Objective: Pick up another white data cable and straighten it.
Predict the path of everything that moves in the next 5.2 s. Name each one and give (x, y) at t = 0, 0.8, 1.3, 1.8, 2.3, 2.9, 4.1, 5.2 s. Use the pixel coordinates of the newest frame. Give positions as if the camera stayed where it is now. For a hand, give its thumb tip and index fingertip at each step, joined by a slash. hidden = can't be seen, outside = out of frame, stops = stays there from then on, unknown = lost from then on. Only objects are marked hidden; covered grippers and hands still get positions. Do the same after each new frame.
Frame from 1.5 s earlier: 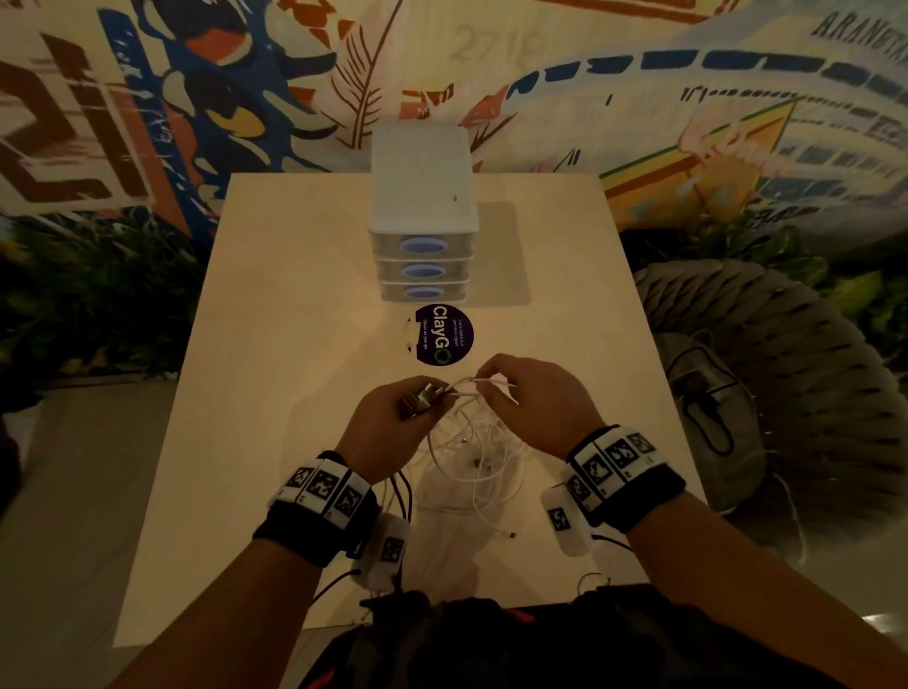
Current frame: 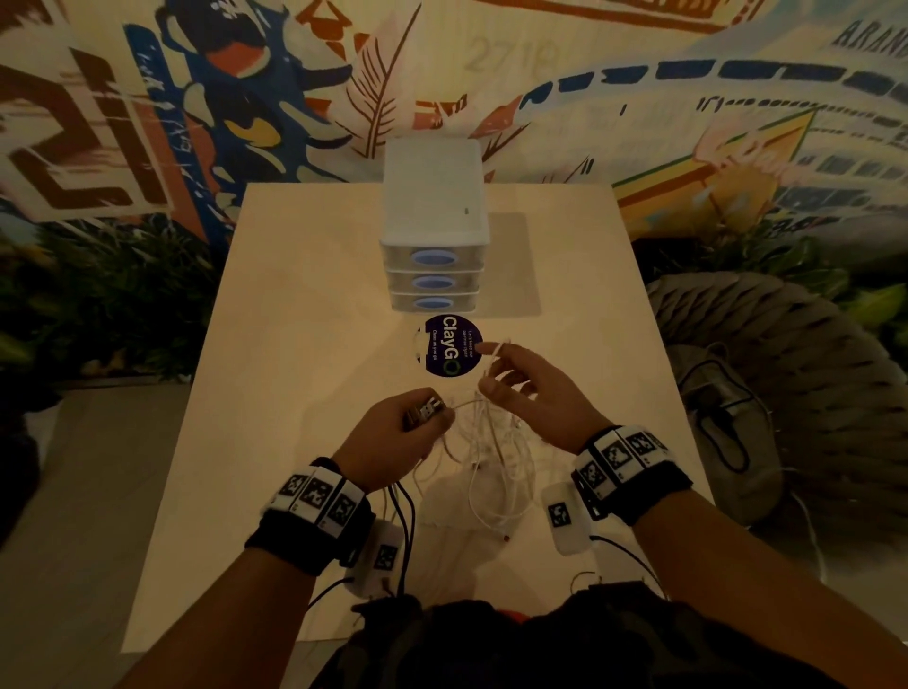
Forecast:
bundle of black and white cables: (397, 487) (370, 479) (354, 490) (329, 486) (347, 479) (333, 472) (396, 480) (436, 528)
white data cable: (482, 395) (424, 364) (423, 383) (449, 351) (401, 432) (413, 355) (450, 380) (500, 394)
left hand: (452, 407)/(438, 429) (393, 382)/(407, 392) (389, 402)/(400, 419) (366, 402)/(352, 425) (371, 376)/(373, 400) (340, 358)/(344, 376) (447, 388)/(422, 376) (518, 494)/(496, 458)
right hand: (481, 378)/(478, 345) (466, 416)/(460, 360) (449, 372)/(452, 397) (551, 341)/(532, 314) (421, 504)/(413, 465) (505, 395)/(490, 405) (463, 421)/(475, 393) (553, 353)/(516, 410)

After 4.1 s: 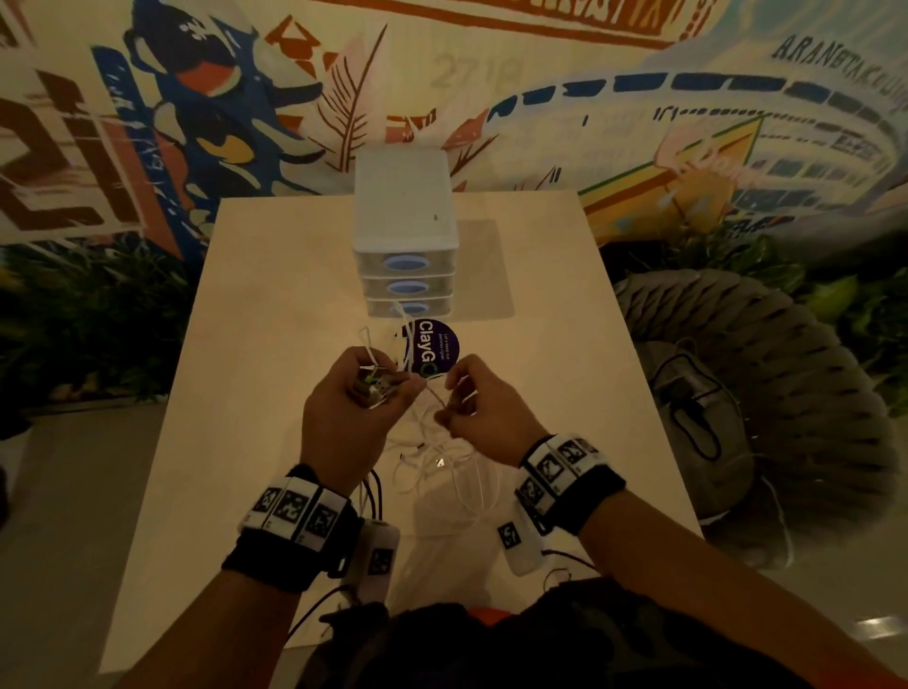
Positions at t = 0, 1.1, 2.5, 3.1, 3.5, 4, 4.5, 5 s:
bundle of black and white cables: (372, 475) (407, 512) (367, 472) (403, 464) (417, 468) (439, 445) (425, 434) (392, 440)
white data cable: (423, 376) (466, 383) (422, 418) (425, 445) (434, 461) (471, 545) (477, 560) (430, 471)
left hand: (419, 384)/(394, 373) (485, 475)/(463, 443) (363, 348)/(396, 366) (413, 392)/(416, 325) (427, 404)/(390, 309) (444, 401)/(360, 315) (466, 417)/(469, 435) (376, 338)/(389, 331)
right hand: (437, 417)/(448, 390) (514, 343)/(484, 400) (475, 448)/(440, 424) (418, 508)/(415, 438) (398, 477)/(400, 485) (447, 415)/(437, 480) (423, 450)/(414, 456) (424, 491)/(447, 521)

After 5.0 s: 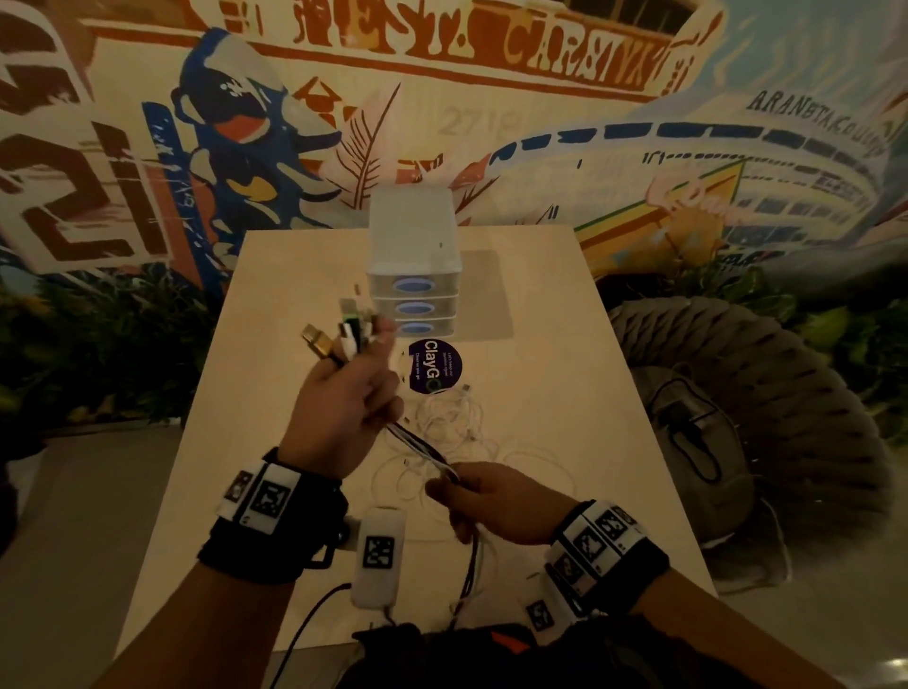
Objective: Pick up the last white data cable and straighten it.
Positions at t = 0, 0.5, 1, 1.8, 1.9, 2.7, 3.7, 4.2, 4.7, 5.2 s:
bundle of black and white cables: (400, 430) (384, 443) (360, 460) (364, 485) (373, 489) (372, 466) (380, 490) (382, 506) (354, 471) (345, 505)
white data cable: (433, 459) (456, 491) (473, 549) (429, 585) (413, 589) (422, 507) (463, 565) (437, 579) (397, 506) hidden
left hand: (388, 338)/(400, 331) (370, 339)/(384, 333) (357, 349)/(369, 347) (377, 377)/(392, 380) (385, 384)/(406, 388) (350, 356)/(378, 367) (356, 371)/(383, 382) (380, 392)/(401, 414) (314, 363)/(348, 362) (321, 394)/(315, 441)
right hand: (428, 480)/(449, 512) (505, 525)/(506, 523) (557, 598)/(583, 618) (515, 655)/(520, 624) (499, 609)/(499, 573) (444, 530)/(462, 561) (507, 623)/(507, 624) (477, 563)/(469, 510) (410, 530)/(449, 559) (440, 472)/(447, 454)

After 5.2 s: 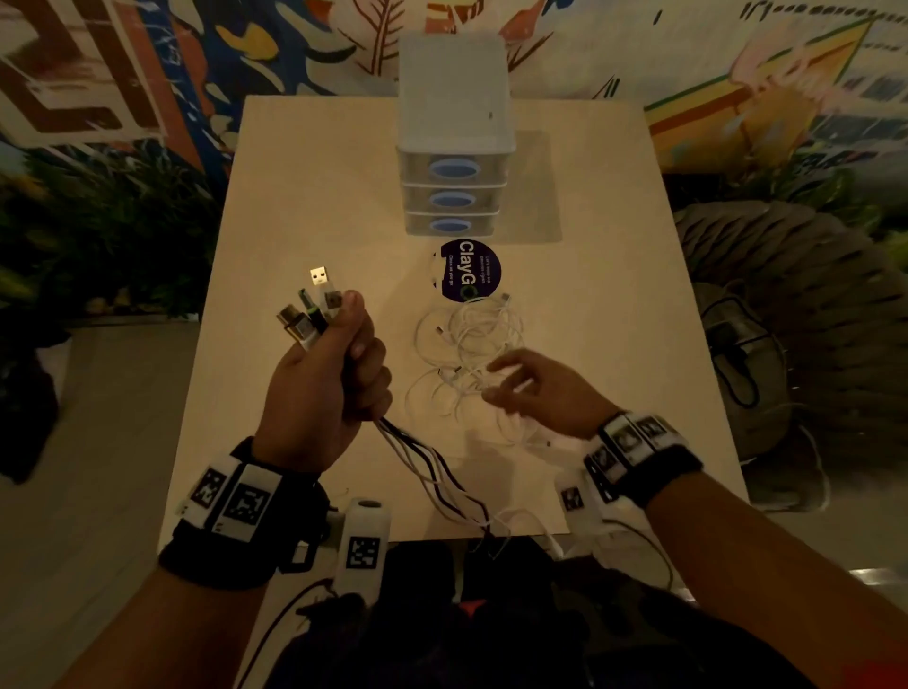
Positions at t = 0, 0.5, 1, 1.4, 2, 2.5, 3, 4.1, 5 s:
bundle of black and white cables: (389, 428) (369, 430) (416, 440) (422, 453) (409, 455) (416, 454) (415, 448) (449, 432) (457, 378)
white data cable: (480, 341) (464, 349) (468, 367) (472, 353) (491, 349) (491, 348) (491, 338) (528, 330) (495, 349)
left hand: (356, 298)/(351, 353) (355, 313)/(347, 359) (442, 336)/(465, 336) (466, 384)/(455, 396) (440, 387)/(444, 401) (447, 390)/(437, 399) (438, 365)/(434, 376) (473, 351)/(465, 342) (462, 289)/(477, 304)
right hand: (484, 390)/(489, 370) (470, 343)/(463, 343) (470, 387)/(478, 367) (458, 405)/(470, 366) (504, 372)/(498, 383) (509, 367)/(501, 379) (526, 322)/(529, 329) (576, 267)/(569, 268) (527, 367)/(516, 359)

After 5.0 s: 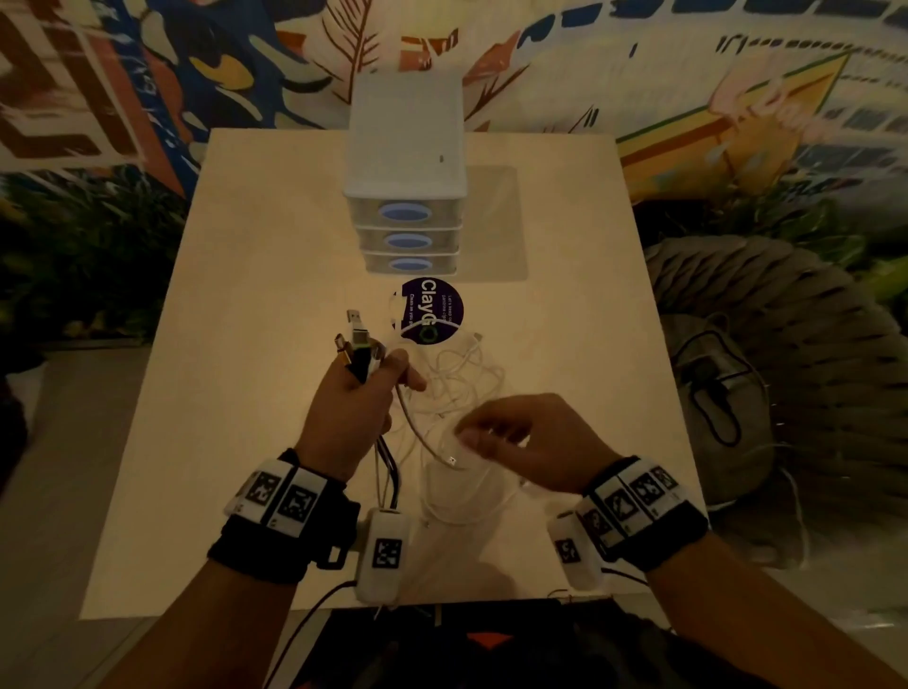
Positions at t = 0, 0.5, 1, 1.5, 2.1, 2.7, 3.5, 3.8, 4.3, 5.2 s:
bundle of black and white cables: (383, 449) (368, 460) (365, 466) (389, 480) (385, 457) (362, 445) (343, 452) (382, 511) (382, 528) (370, 510)
white data cable: (423, 419) (447, 327) (463, 313) (434, 325) (432, 310) (408, 300) (453, 348) (486, 366) (506, 405) (462, 486)
left hand: (396, 349)/(405, 370) (379, 371)/(363, 389) (379, 374)/(358, 392) (450, 375)/(423, 377) (396, 352)/(380, 376) (350, 340)/(351, 378) (355, 355)/(336, 376) (425, 443)/(400, 451) (430, 467)/(431, 463) (407, 399)/(412, 419)
right hand: (463, 434)/(455, 421) (487, 326)/(495, 346) (506, 332)/(513, 363) (427, 287)/(440, 326) (433, 396)/(429, 388) (433, 393)/(429, 370) (579, 314)/(564, 298) (591, 291)/(600, 280) (595, 304)/(587, 293) (465, 389)/(452, 357)

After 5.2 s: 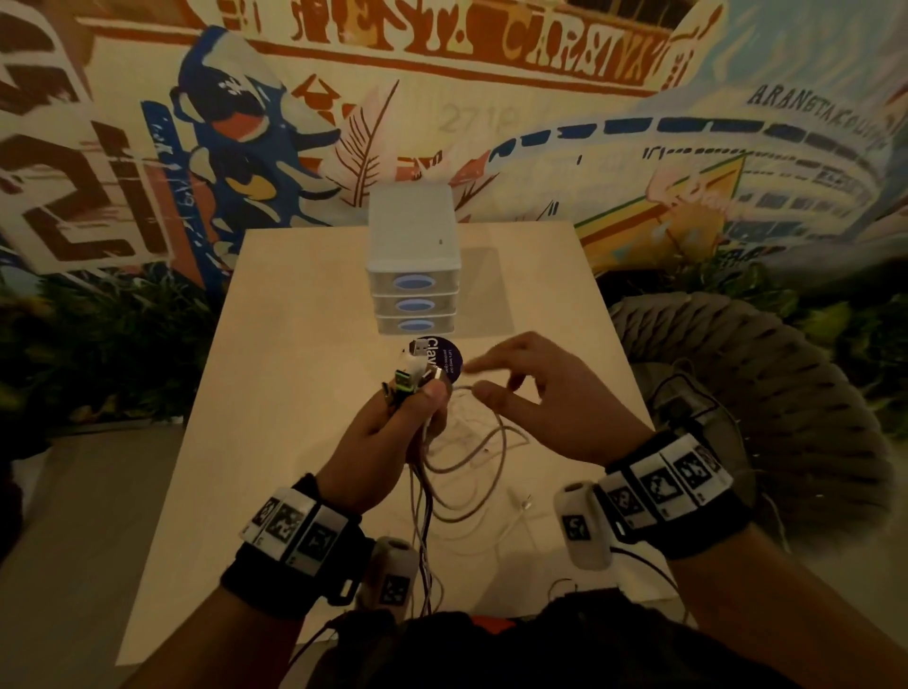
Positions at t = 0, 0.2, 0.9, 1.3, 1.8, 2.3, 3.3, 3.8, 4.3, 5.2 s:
bundle of black and white cables: (418, 469) (413, 467) (364, 434) (376, 469) (373, 482) (418, 509) (427, 489) (514, 557) (481, 525) (424, 494)
white data cable: (482, 448) (489, 448) (528, 503) (530, 469) (531, 572) (485, 570) (494, 523) (545, 587) (526, 529) (492, 539)
left hand: (443, 382)/(442, 409) (434, 376)/(436, 419) (325, 325)/(346, 355) (391, 372)/(380, 402) (376, 371)/(362, 424) (436, 418)/(400, 441) (405, 384)/(447, 380) (542, 493)/(524, 496) (485, 421)/(492, 440) (401, 372)/(379, 426)
right hand: (478, 388)/(466, 368) (480, 387)/(475, 403) (646, 491)/(651, 517) (669, 396)/(666, 421) (635, 549)/(626, 557) (545, 588)/(579, 625) (513, 631)/(529, 616) (453, 452)/(419, 395) (445, 455)/(452, 334) (518, 590)/(558, 608)

